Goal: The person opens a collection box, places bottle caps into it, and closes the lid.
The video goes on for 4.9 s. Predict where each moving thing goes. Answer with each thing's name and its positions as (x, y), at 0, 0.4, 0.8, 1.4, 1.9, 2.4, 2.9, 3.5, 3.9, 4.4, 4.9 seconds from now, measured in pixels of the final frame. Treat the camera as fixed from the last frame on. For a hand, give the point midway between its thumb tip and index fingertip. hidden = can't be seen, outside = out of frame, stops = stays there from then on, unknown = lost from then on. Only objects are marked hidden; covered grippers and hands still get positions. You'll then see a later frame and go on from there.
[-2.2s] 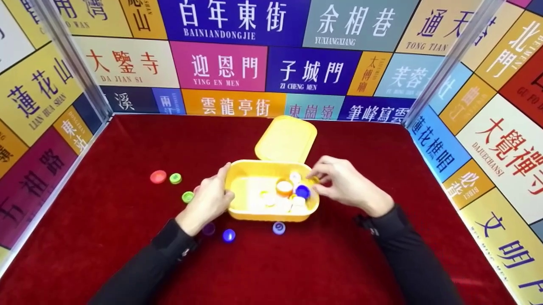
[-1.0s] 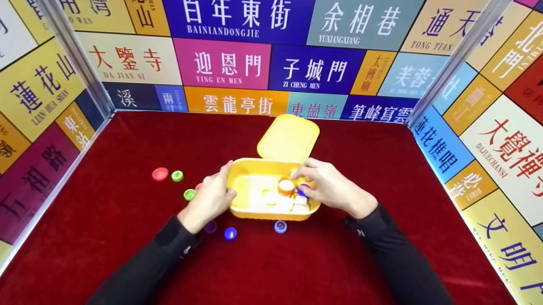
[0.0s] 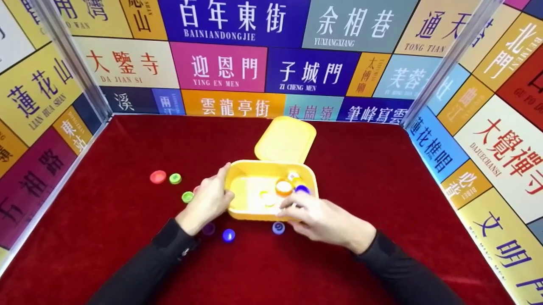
lavender bottle cap: (278, 228) hidden hidden hidden (280, 231) (291, 178) stops
left hand: (234, 172) (234, 173) (234, 172) (233, 173) (234, 172) (233, 173) (234, 172) (234, 173) (234, 172) (233, 172) (211, 152)
right hand: (291, 216) (280, 231) (284, 231) (287, 236) (284, 228) (292, 178) (293, 169) (308, 164) (314, 170) (311, 180) (312, 183)

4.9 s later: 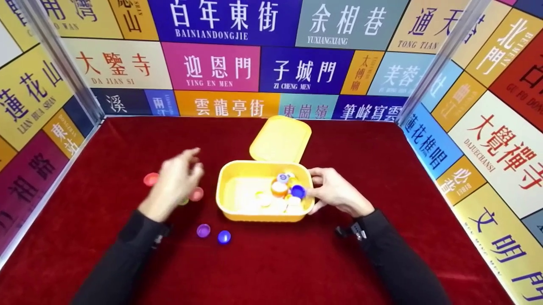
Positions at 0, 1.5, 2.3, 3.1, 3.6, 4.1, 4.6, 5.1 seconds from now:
red bottle cap: (151, 179) (176, 168) (235, 200) stops
green bottle cap: (169, 180) (169, 180) (169, 180) hidden hidden (171, 179) (174, 177) (210, 170)
left hand: (205, 153) (187, 162) (246, 184) (220, 164) (191, 165) (180, 175) (182, 174) (220, 168)

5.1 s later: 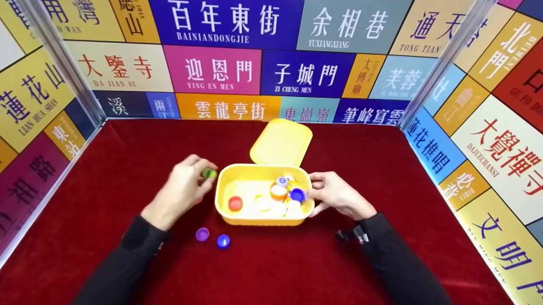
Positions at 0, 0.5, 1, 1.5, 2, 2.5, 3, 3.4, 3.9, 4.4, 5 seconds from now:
green bottle cap: (210, 174) (232, 194) stops
pink bottle cap: (194, 196) (194, 196) hidden hidden hidden (196, 195) (197, 188) (209, 173) (243, 205) (252, 208) (252, 208)
left hand: (220, 171) (245, 190) (238, 186) (223, 173) (210, 183) (205, 192) (208, 185) (222, 168) (251, 191) (236, 182) (211, 174)

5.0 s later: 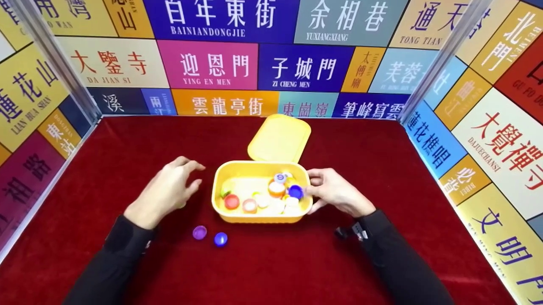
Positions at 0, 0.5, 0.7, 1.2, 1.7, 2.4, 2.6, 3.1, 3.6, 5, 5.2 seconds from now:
green bottle cap: (180, 201) (180, 201) (182, 201) (189, 199) (197, 174) (245, 178) (244, 185) stops
left hand: (208, 171) (196, 195) (192, 200) (199, 197) (209, 170) (254, 174) (255, 174) (249, 177) (230, 180) (212, 227) (211, 227)

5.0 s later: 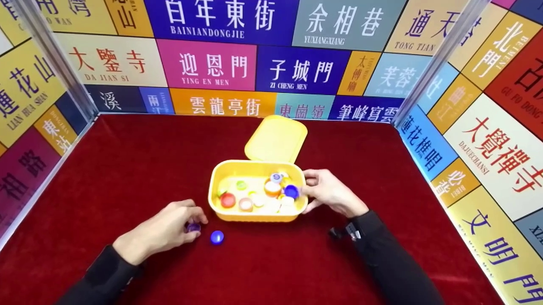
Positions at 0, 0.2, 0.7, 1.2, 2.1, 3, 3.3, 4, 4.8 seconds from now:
purple bottle cap: (193, 227) (193, 227) (188, 216) (193, 182) hidden (243, 193) stops
left hand: (209, 225) (207, 225) (203, 214) (208, 179) (255, 183) (238, 192) (229, 199) (229, 231) (230, 239)

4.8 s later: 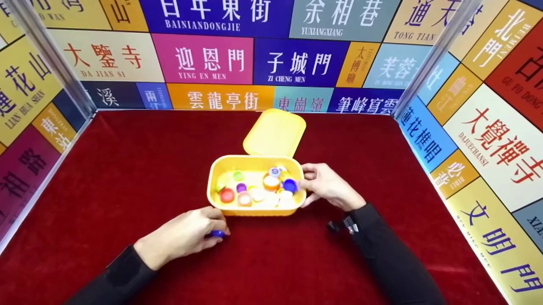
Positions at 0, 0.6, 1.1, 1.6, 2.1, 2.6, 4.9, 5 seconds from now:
yellow plastic box: (256, 186) (256, 186) (256, 186) (256, 186) (256, 186) (256, 186) (261, 182) (271, 183)
lavender bottle cap: (275, 171) (275, 171) (275, 171) (275, 171) (275, 171) (275, 171) (246, 174) (254, 177)
red bottle cap: (227, 195) (227, 195) (227, 195) (227, 195) (227, 195) (227, 195) (226, 198) (238, 201)
green bottle cap: (221, 185) (221, 185) hidden hidden hidden hidden (223, 186) (236, 190)
green bottle cap: (238, 176) (238, 176) (238, 176) (238, 176) (238, 176) (238, 176) (224, 177) (236, 181)
blue bottle cap: (218, 234) (235, 214) (248, 177) (258, 176) (258, 176) (258, 176) (229, 171) (241, 175)
left hand: (230, 233) (246, 216) (259, 180) (264, 173) (255, 169) (225, 160) (216, 168) unknown

